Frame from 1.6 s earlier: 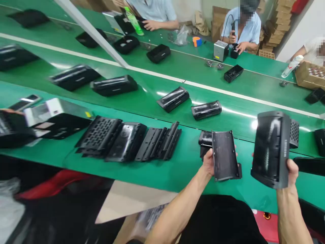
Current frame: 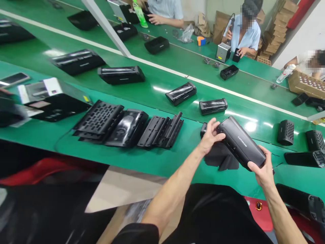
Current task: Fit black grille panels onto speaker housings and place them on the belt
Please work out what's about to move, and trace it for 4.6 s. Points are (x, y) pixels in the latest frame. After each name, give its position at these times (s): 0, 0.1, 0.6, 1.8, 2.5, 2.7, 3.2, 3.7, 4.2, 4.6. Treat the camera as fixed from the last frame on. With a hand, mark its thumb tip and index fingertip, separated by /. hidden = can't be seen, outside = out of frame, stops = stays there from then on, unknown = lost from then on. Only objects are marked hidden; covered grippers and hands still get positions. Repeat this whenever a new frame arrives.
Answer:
black speaker housing: (242, 142) (241, 146) (242, 146) (241, 169) (241, 174) (239, 173) (236, 173) (239, 171) (247, 162) (262, 126)
black grille panel with cloth lining: (236, 150) (236, 155) (242, 157) (242, 177) (242, 182) (240, 181) (238, 170) (241, 169) (248, 161) (265, 125)
left hand: (227, 136)/(225, 122) (226, 142)/(227, 119) (223, 145)/(228, 137) (222, 174)/(219, 155) (219, 179)/(216, 162) (218, 177)/(216, 161) (222, 164)/(219, 161) (224, 168)/(218, 155) (206, 150)/(202, 144) (171, 133)/(169, 135)
right hand: (247, 161)/(257, 147) (251, 164)/(258, 149) (257, 164)/(259, 144) (247, 190)/(252, 171) (247, 189)/(249, 175) (245, 190)/(248, 171) (246, 176)/(244, 171) (249, 175)/(245, 173) (259, 170)/(255, 166) (265, 132)/(261, 133)

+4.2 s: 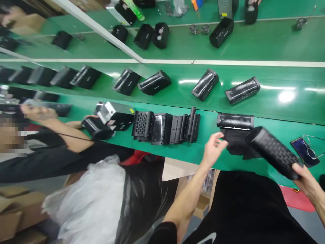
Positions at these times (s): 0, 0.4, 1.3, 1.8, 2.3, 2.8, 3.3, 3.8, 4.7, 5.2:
black speaker housing: (274, 152) (299, 99) (315, 103) stops
black grille panel with cloth lining: (276, 152) (305, 98) (320, 103) stops
black perforated grille panel: (191, 123) (192, 121) (239, 162) (223, 154) (234, 155) (246, 156) (248, 158) (248, 159) (249, 158) (249, 156)
black mesh cloth sheet: (259, 149) (259, 149) (259, 149) (266, 150) (241, 154) (246, 156) (248, 158) (248, 159) (249, 157) (249, 156)
left hand: (224, 142)/(221, 133) (192, 124)/(191, 126) (226, 154)/(225, 150) (215, 152)/(214, 149) unknown
right hand: (291, 160)/(287, 153) (305, 107)/(296, 109) (255, 152)/(256, 152) (269, 149)/(274, 153) (255, 154)/(261, 148) (263, 152)/(270, 148) (262, 157)/(268, 159) (264, 161)/(266, 161) (270, 154)/(268, 157) (270, 150)/(269, 156)

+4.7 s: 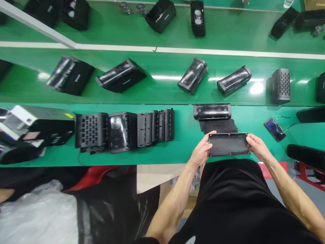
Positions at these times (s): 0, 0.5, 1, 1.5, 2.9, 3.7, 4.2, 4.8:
black speaker housing: (234, 81) (234, 81) (234, 81) hidden (229, 132) (235, 129) (242, 120) (237, 135)
black perforated grille panel: (229, 144) (229, 143) (225, 142) (202, 129) (225, 130) (234, 135) (239, 134) (237, 145)
black mesh cloth sheet: (229, 144) (228, 143) (225, 142) (202, 129) hidden hidden hidden hidden
left hand: (214, 145)/(216, 132) (210, 140)/(215, 132) (219, 129)/(228, 136) (193, 119)/(214, 122) (217, 134)/(230, 120) (214, 132)/(212, 99) (221, 131)/(227, 118) (219, 142)/(213, 122)
right hand: (246, 137)/(245, 141) (246, 133)/(247, 139) (238, 112)/(240, 117) unknown

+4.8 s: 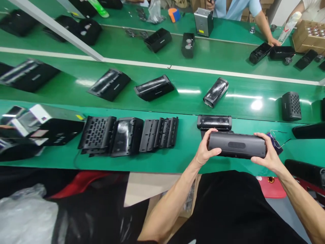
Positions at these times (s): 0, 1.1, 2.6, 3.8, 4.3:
black speaker housing: (237, 145) (235, 159) (266, 97) stops
black perforated grille panel: (237, 156) (233, 171) (269, 96) stops
black perforated grille panel: (172, 132) (172, 132) (171, 134) (201, 164) (205, 161)
black mesh cloth sheet: hidden hidden (221, 144) (223, 143) (242, 148)
left hand: (220, 150)/(215, 131) (222, 159)/(217, 147) (172, 144)/(172, 142) (191, 163)/(191, 161) (196, 157)/(197, 156)
right hand: (251, 158)/(257, 134) (248, 163)/(249, 152) unknown

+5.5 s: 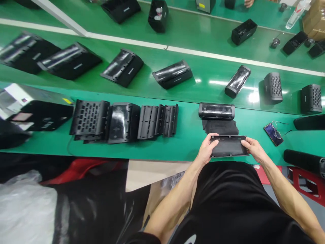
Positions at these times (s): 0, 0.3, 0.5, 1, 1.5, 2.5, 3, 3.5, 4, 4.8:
black speaker housing: (238, 81) (238, 81) (238, 81) (238, 81) (238, 81) (238, 81) (238, 81) (247, 81) (284, 88) (229, 131)
black perforated grille panel: (229, 146) (229, 145) (231, 146) (231, 144) (231, 143) (230, 138) (227, 140) (207, 125) (215, 123) (224, 130)
black mesh cloth sheet: (229, 146) (229, 145) (230, 146) (231, 144) (231, 144) (230, 138) (227, 140) (207, 126) (214, 124) hidden
left hand: (219, 141)/(217, 136) (219, 139)/(216, 136) (221, 139)/(218, 136) (219, 139)/(219, 134) (219, 142)/(220, 130) (218, 137)/(219, 127) (220, 123)/(231, 134) (197, 117)/(216, 120) (202, 119)/(223, 114) (227, 130)/(234, 118)
right hand: (240, 141)/(242, 143) (242, 143)/(241, 144) (243, 142)/(243, 146) (244, 140)/(244, 146) (246, 139)/(244, 143) (245, 134)/(243, 138) (240, 129)/(238, 129) (242, 83)/(244, 87) (296, 101)/(264, 99) (238, 135)/(248, 105)

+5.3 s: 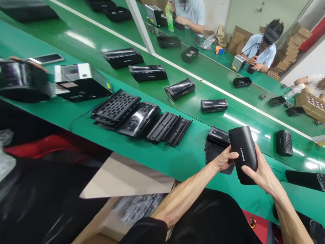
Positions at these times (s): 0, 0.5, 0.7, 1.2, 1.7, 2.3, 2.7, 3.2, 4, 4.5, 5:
black speaker housing: (244, 155) (253, 150) (254, 154) (269, 157) (251, 168) (247, 173) (242, 173) (263, 131) (267, 134) stops
black perforated grille panel: (233, 157) (252, 156) (258, 162) (266, 162) (254, 177) (249, 181) (242, 178) (266, 131) (270, 134) stops
black perforated grille panel: (180, 132) (180, 132) (180, 132) (180, 132) (180, 132) (180, 132) (180, 132) (176, 137) (182, 153) (206, 168) hidden
black mesh cloth sheet: hidden hidden hidden hidden hidden hidden hidden (218, 165) (220, 165) (243, 171) (224, 166)
left hand: (238, 156)/(242, 146) (238, 142)/(235, 133) (234, 150)/(239, 126) (234, 148)/(242, 147) (233, 168)/(232, 146) (224, 169)/(223, 153) (223, 167)/(221, 159) (167, 144)/(166, 154) (170, 159)/(169, 162) (196, 159)/(193, 162) unknown
right hand: (244, 166)/(255, 143) (252, 169)/(265, 158) (254, 178)/(263, 161) (249, 180)/(266, 150) (245, 186)/(251, 159) (249, 184)/(249, 172) (242, 193)/(244, 177) (265, 141)/(259, 140) (233, 170)/(235, 167) (246, 169)/(246, 176) (238, 167)/(240, 176)

